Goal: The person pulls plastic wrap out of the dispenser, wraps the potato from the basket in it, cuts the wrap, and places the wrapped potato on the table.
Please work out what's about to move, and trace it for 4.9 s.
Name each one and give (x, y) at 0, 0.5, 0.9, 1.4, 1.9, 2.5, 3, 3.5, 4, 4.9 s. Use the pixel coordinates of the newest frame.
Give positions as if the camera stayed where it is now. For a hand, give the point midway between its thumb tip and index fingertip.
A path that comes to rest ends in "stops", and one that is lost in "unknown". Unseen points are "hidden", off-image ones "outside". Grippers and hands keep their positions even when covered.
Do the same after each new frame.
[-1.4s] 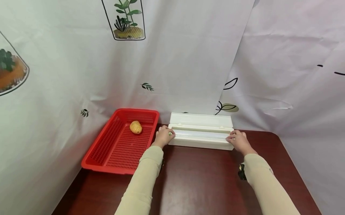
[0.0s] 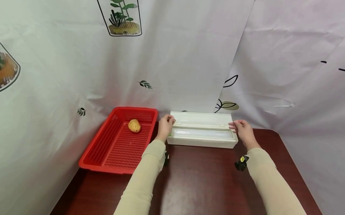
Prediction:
clear plastic wrap sheet: (203, 128) (202, 123) (202, 120) (203, 118) (204, 117) (205, 113) (207, 134) (203, 169) stops
left hand: (171, 119) (170, 108) (169, 104) (168, 100) (168, 96) (167, 91) (163, 129) (166, 190) (170, 197) (167, 203)
right hand: (233, 122) (237, 116) (240, 110) (242, 105) (246, 101) (254, 96) (263, 137) (242, 199) (234, 209) (235, 209)

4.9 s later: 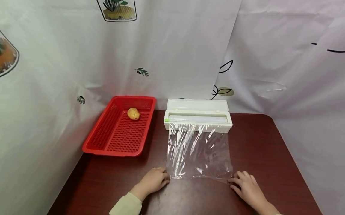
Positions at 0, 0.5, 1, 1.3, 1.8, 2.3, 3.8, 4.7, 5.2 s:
yellow potato: (133, 113) (133, 113) (133, 113) (133, 113) (134, 114) (134, 113) (157, 117) (189, 132) (203, 146)
left hand: (166, 184) (162, 185) (159, 172) (137, 112) (128, 110) (132, 113) (153, 117) (187, 134) (200, 146)
right hand: (229, 187) (230, 189) (232, 185) (236, 175) (227, 183) (229, 181) (230, 177) (230, 178) (225, 184)

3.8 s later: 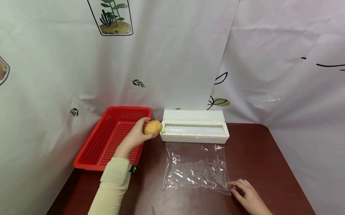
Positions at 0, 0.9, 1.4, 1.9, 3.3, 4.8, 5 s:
yellow potato: (153, 128) (185, 143) (200, 157) (198, 160) (199, 162) (196, 163) (196, 163)
left hand: (148, 128) (183, 144) (197, 157) (196, 161) (198, 161) (161, 133) (161, 133)
right hand: (229, 190) (228, 191) (224, 197) (224, 198) (225, 195) (162, 135) (167, 134)

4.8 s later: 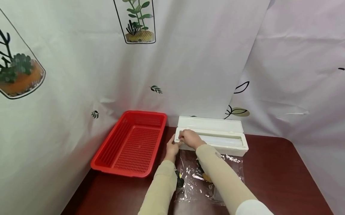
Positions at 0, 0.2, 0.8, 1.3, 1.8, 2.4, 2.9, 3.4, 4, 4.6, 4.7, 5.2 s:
clear plastic wrap sheet: (197, 179) (197, 179) (197, 179) (197, 179) (197, 179) (212, 175) (212, 175) (214, 166) stops
green slide cutter: (180, 140) (185, 140) (232, 143) (244, 144) stops
left hand: (175, 139) (175, 139) (176, 138) (176, 137) (177, 139) (177, 203) (175, 199) (178, 172) (183, 167) (184, 169) (183, 167) (184, 143)
right hand: (177, 141) (182, 141) (231, 144) (242, 145) (241, 154) outside (248, 212) (250, 186) (240, 175) (239, 177) (240, 175) (244, 149)

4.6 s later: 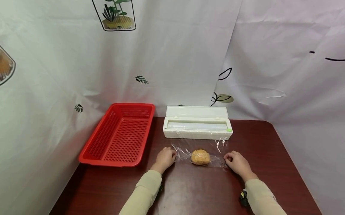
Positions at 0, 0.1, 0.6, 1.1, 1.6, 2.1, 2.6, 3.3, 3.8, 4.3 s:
clear plastic wrap sheet: (201, 152) (201, 152) (201, 151) (201, 151) (201, 153) (201, 156) (201, 158) (201, 160) (202, 158) (202, 156)
left hand: (173, 158) (172, 156) (171, 133) (170, 131) (169, 135) (167, 145) (168, 161) (177, 159) (176, 158) (171, 155)
right hand: (224, 161) (226, 159) (229, 135) (227, 134) (229, 139) (230, 151) (231, 162) (224, 166) (225, 163) (229, 163)

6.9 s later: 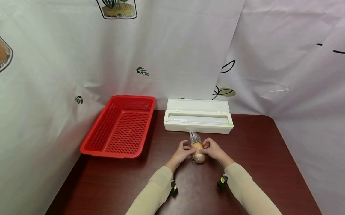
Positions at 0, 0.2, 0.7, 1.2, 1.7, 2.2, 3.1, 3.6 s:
left hand: (190, 146) (191, 149) (190, 150) (191, 150) (192, 149) (192, 150) (194, 152) (194, 154)
right hand: (200, 150) (201, 151) (197, 136) (192, 134) (198, 145) (199, 156) (202, 159) (197, 146)

